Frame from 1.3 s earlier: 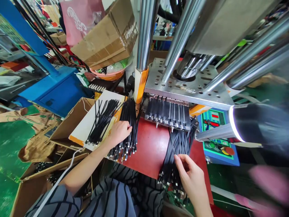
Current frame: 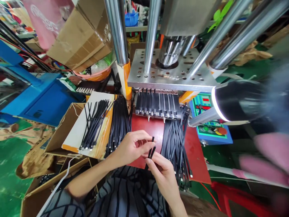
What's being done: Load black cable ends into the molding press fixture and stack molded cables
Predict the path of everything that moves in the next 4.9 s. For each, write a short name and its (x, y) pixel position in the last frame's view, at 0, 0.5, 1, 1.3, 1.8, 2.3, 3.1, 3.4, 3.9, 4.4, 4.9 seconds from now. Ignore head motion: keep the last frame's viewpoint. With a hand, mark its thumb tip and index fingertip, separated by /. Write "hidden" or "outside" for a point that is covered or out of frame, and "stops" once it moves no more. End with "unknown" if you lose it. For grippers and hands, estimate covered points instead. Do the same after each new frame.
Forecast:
flat black cable: (149, 153) (146, 158) (149, 110) (162, 106) (164, 107) (165, 106) hidden hidden hidden hidden hidden
flat black cable: (151, 156) (151, 162) (165, 118) (165, 107) (167, 107) (168, 107) hidden hidden hidden hidden hidden
left hand: (155, 146)/(155, 147) (159, 144)/(159, 148) (158, 96)/(158, 99) (157, 118)/(162, 112) (163, 124)/(165, 112) (163, 121)/(165, 112) (163, 118)/(165, 112) (164, 122)/(165, 111) (165, 96)/(163, 93) (125, 123)/(122, 126) (127, 122)/(120, 128)
right hand: (147, 158)/(144, 164) (149, 154)/(151, 164) (166, 115)/(176, 124) (159, 99)/(166, 105) (162, 98)/(162, 99) (163, 97)/(162, 97) (163, 97)/(161, 97) (173, 107)/(164, 104) (168, 91)/(161, 88) (180, 140)/(182, 139) (179, 145)/(182, 150)

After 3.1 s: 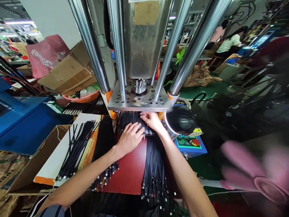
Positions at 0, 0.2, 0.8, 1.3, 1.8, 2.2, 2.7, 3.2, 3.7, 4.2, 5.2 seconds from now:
flat black cable: hidden hidden hidden hidden hidden (127, 166) (133, 175) (136, 181) (139, 191) (133, 176) (130, 175)
flat black cable: hidden hidden hidden hidden hidden (144, 195) (135, 203) (139, 165) (145, 170) (140, 181) (137, 180)
left hand: (142, 135)/(144, 129) (143, 138)/(144, 128) (143, 114)/(142, 112) (109, 142)/(106, 145) (110, 141)/(104, 148) (130, 168)/(133, 177) (138, 191)/(131, 204) (135, 196)/(129, 208) (136, 204)/(133, 205) (142, 162)/(144, 164) (148, 155)/(145, 160)
right hand: (141, 115)/(140, 115) (149, 124)/(143, 122) (145, 110)/(141, 107) (158, 154)/(162, 153) (159, 160)/(163, 164) (145, 180)/(146, 189) (134, 199)/(138, 206) (133, 180)/(135, 191) (141, 178)/(135, 172) (139, 181)/(134, 174) (136, 169)/(140, 180)

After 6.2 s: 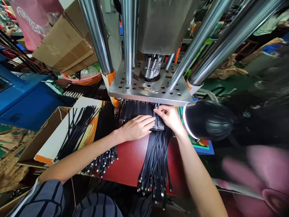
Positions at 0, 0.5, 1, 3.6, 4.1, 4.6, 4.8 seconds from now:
left hand: (150, 131)/(154, 125) (154, 127)/(155, 124) (156, 137)/(159, 123) (100, 173)/(102, 179) (118, 206)/(119, 211) (143, 161)/(141, 167) (143, 163)/(142, 167)
right hand: (153, 110)/(159, 115) (156, 111)/(155, 110) unknown

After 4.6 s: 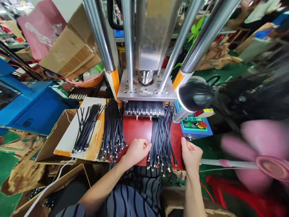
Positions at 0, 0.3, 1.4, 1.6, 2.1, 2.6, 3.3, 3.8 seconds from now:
left hand: (150, 145)/(148, 150) (150, 147)/(150, 151) (147, 146)/(145, 149) (151, 151)/(147, 154) (149, 154)/(149, 159) (153, 156)/(151, 159) (143, 151)/(142, 155) (145, 152)/(143, 155)

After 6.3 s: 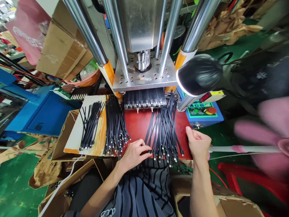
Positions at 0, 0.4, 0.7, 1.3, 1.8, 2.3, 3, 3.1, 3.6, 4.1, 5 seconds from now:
bunch of flat black cables: (145, 98) (145, 98) (145, 98) (140, 96) (143, 156) (153, 172) (135, 159) (125, 147) (93, 123) stops
black plastic molding runner: hidden hidden hidden (143, 90) (136, 139) outside hidden hidden hidden hidden hidden
left hand: (151, 154)/(152, 149) (140, 146)/(143, 146) (142, 146)/(145, 149) (138, 148)/(142, 152) (115, 182)/(153, 162) (153, 183)/(156, 191) (124, 187)/(131, 197) (109, 170)/(116, 177) (80, 151)/(77, 143) (117, 155)/(126, 147) (131, 148)/(138, 154)
right hand: (187, 128)/(199, 142) (177, 127)/(190, 137) (149, 99)/(147, 95) (145, 92)/(147, 92) (148, 142)/(144, 132) (273, 149)/outside (124, 162)/(122, 158) (110, 147)/(114, 145) (111, 125)/(112, 121) (133, 155)/(135, 158) (139, 157)/(142, 163)

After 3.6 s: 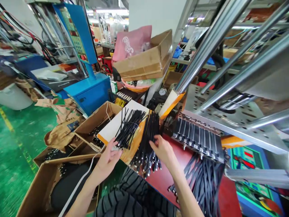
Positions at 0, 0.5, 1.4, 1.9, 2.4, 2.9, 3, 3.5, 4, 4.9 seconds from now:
flat black cable: hidden (160, 173) (169, 179) (179, 194) (183, 183) (182, 179) (181, 179) (177, 130) (181, 130) hidden
flat black cable: hidden hidden (173, 181) (187, 180) (185, 190) (181, 186) (179, 183) (190, 148) (185, 131) hidden
left hand: (120, 150)/(115, 138) (161, 186)/(162, 178) (174, 187)/(173, 196) (178, 206)/(178, 211) (196, 177)/(198, 182) (202, 178)/(193, 177) (202, 173)/(192, 172) (184, 124)/(184, 123) (174, 138)/(181, 137) (185, 137)/(186, 126)
right hand: (151, 142)/(152, 139) (165, 193)/(166, 198) (169, 199)/(170, 210) (182, 184)/(174, 187) (181, 189)/(176, 192) (181, 178)/(181, 191) (176, 177)/(180, 191) (193, 142)/(197, 152) (184, 122)/(188, 130) (191, 129)/(187, 122)

